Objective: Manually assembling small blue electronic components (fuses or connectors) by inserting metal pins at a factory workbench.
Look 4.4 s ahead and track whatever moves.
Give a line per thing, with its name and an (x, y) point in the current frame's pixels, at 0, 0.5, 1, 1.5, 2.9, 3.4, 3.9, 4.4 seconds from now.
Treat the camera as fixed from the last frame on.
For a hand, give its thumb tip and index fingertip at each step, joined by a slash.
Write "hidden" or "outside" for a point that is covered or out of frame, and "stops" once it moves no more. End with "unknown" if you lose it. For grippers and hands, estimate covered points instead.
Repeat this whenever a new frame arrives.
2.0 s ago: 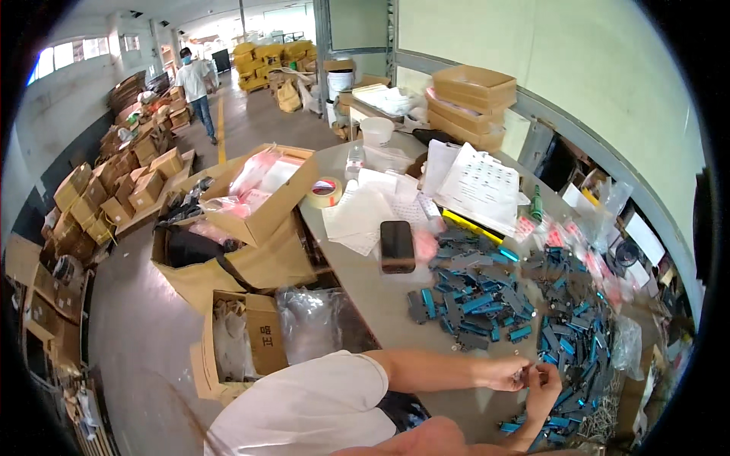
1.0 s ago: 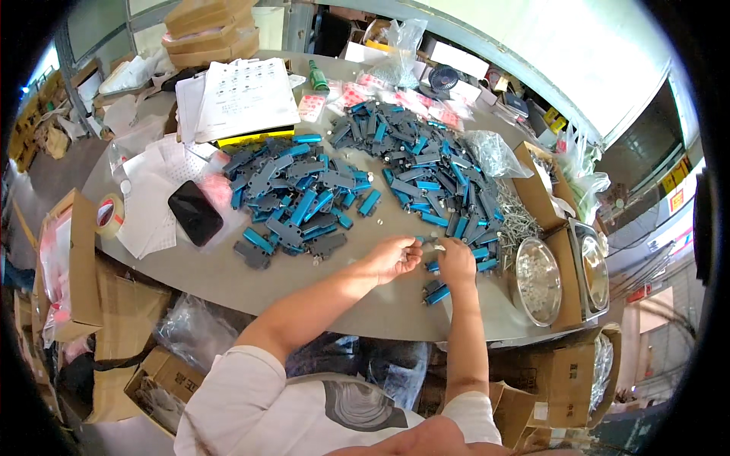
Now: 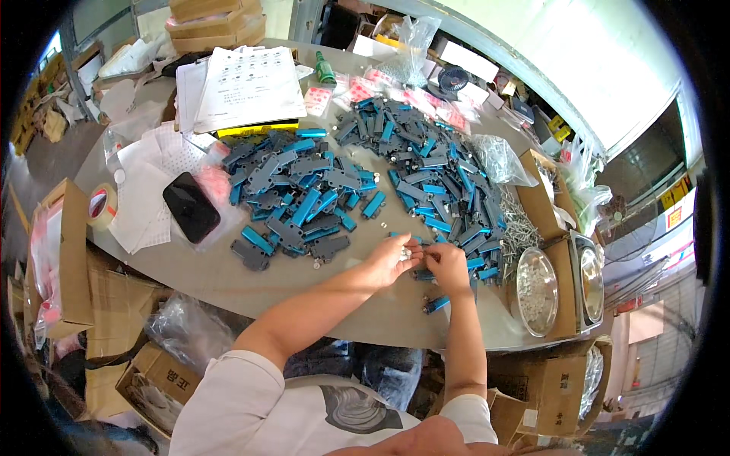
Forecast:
handful of small white plastic rollers: (405, 253) (408, 255) (407, 255) (407, 258) (404, 253) (432, 270) hidden hidden
blue and gray plastic component: (407, 237) (407, 237) (407, 237) (407, 237) (407, 237) (407, 237) (418, 243) (424, 236)
left hand: (406, 231)/(416, 242) (408, 231)/(419, 243) (408, 233)/(419, 244) (409, 237)/(419, 247) (406, 233)/(418, 244) (440, 275)/(444, 269) (402, 247)/(411, 234) (402, 235)/(402, 229)
right hand: (428, 255)/(428, 248) (435, 227)/(441, 227) (434, 282)/(440, 278) (432, 268)/(434, 261) (469, 269)/(472, 266) (442, 272)/(443, 259) (562, 284)/(561, 281) (467, 274)/(468, 269)

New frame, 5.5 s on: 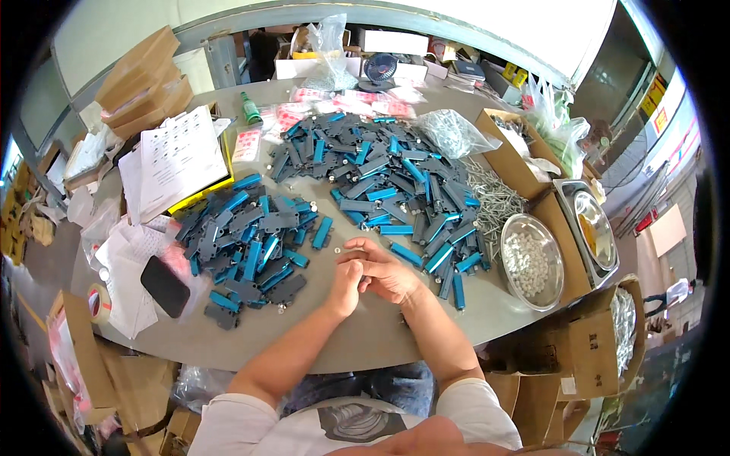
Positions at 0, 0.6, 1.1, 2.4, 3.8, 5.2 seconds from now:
blue and gray plastic component: hidden (355, 262) (349, 252) (333, 245) (338, 241) hidden
left hand: (351, 260)/(373, 268) (349, 240)/(362, 256) (340, 234)/(354, 256) (313, 224)/(340, 253) (345, 239)/(349, 230) (370, 253)/(369, 234)
right hand: (356, 260)/(348, 247) (393, 235)/(398, 227) (475, 222)/(478, 221) (362, 254)/(360, 253) (354, 251)/(355, 261) (427, 231)/(438, 208)

